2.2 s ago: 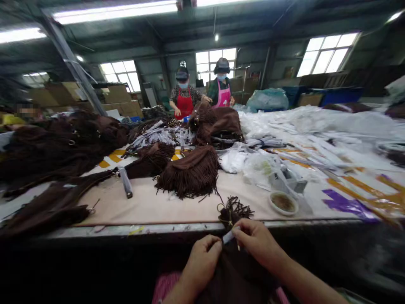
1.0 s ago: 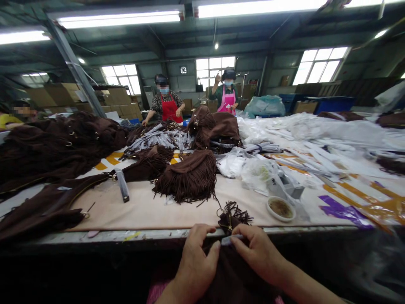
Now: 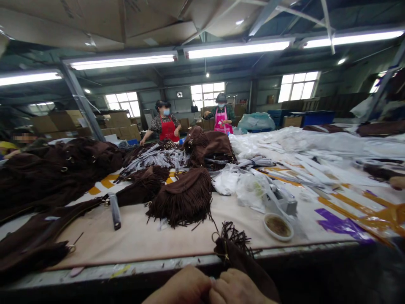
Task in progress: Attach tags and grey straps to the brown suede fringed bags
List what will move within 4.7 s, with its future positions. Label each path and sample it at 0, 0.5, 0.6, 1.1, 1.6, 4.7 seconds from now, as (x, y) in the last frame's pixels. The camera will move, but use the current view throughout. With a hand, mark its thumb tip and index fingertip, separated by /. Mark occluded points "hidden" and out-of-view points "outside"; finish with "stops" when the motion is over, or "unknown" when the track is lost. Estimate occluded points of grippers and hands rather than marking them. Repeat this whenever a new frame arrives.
brown suede fringed bag: (244, 266) outside outside outside outside outside
small white tissue wrap: (213, 281) (208, 283) (210, 283) (218, 297) outside hidden
right hand: (214, 289)/(217, 303) (220, 302)/(221, 301) outside (227, 296)/outside outside outside

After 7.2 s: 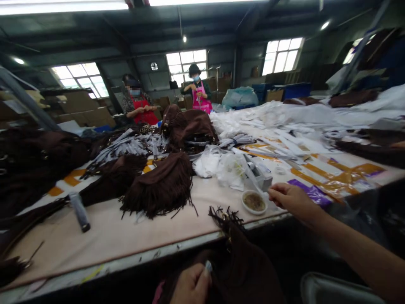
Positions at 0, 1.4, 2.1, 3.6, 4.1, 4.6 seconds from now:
brown suede fringed bag: (240, 272) (217, 300) (225, 278) (211, 286) (211, 286) outside
small white tissue wrap: (208, 267) (200, 279) (198, 294) hidden hidden (184, 288)
left hand: (210, 268)/(205, 290) (194, 287)/(200, 295) (196, 300)/outside (192, 297)/outside (188, 295)/(187, 303) (176, 285)/(178, 303)
right hand: (265, 194)/(266, 200) (204, 281)/(205, 289) outside/(203, 303) (195, 293)/outside outside/(190, 301) (238, 253)/(239, 232)

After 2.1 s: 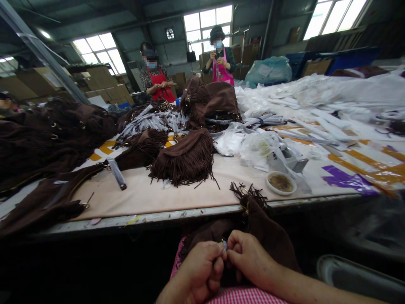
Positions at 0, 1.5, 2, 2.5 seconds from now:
brown suede fringed bag: (250, 238) (238, 241) (239, 241) (242, 255)
small white tissue wrap: (224, 245) hidden hidden (213, 238)
left hand: (224, 248)/(224, 260) (220, 246)/(220, 265) (216, 244)/(216, 249) (207, 234)/(208, 248)
right hand: (228, 254)/(228, 252) (224, 243)/(224, 252) (230, 252)/(220, 248) (264, 221)/(266, 204)

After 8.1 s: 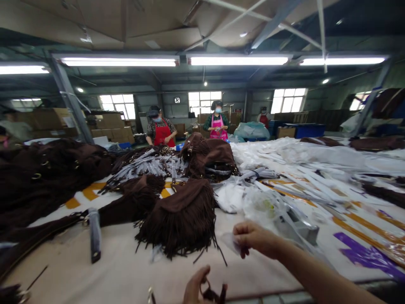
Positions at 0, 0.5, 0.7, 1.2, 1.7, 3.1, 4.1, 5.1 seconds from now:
small white tissue wrap: (232, 242) (229, 296) (226, 295) (237, 278) (231, 280) outside outside hidden
right hand: (233, 239)/(235, 245) (235, 288)/(232, 295) outside (236, 265)/(237, 278) (231, 277)/(235, 298) outside outside outside

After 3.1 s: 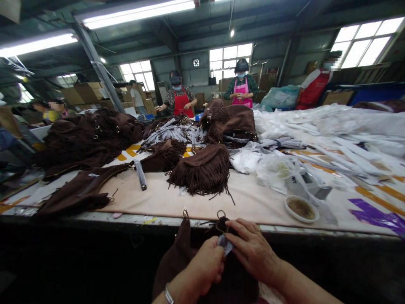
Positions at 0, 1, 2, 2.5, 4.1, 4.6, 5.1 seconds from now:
brown suede fringed bag: (212, 270) (196, 269) (197, 270) (197, 264) hidden hidden (211, 252)
small white tissue wrap: (225, 245) (223, 253) hidden hidden hidden hidden (228, 252)
left hand: (231, 246)/(227, 247) (224, 251)/(230, 260) (222, 257)/(225, 264) (227, 257)/(225, 268) unknown
right hand: (237, 244)/(225, 237) (222, 254)/(225, 256) (222, 253)/(228, 255) (228, 255)/(230, 258) (316, 174)/(317, 178) (329, 190)/(333, 198) (289, 221)/(289, 232)

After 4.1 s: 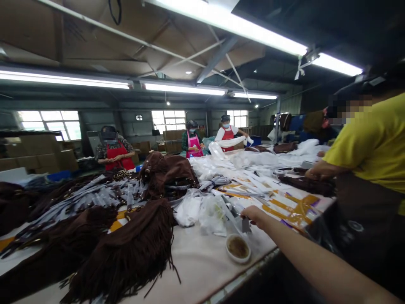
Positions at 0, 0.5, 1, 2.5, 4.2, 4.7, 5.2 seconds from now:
right hand: (238, 211)/(240, 214) (249, 223)/(253, 230) (224, 288)/(229, 302) outside unknown

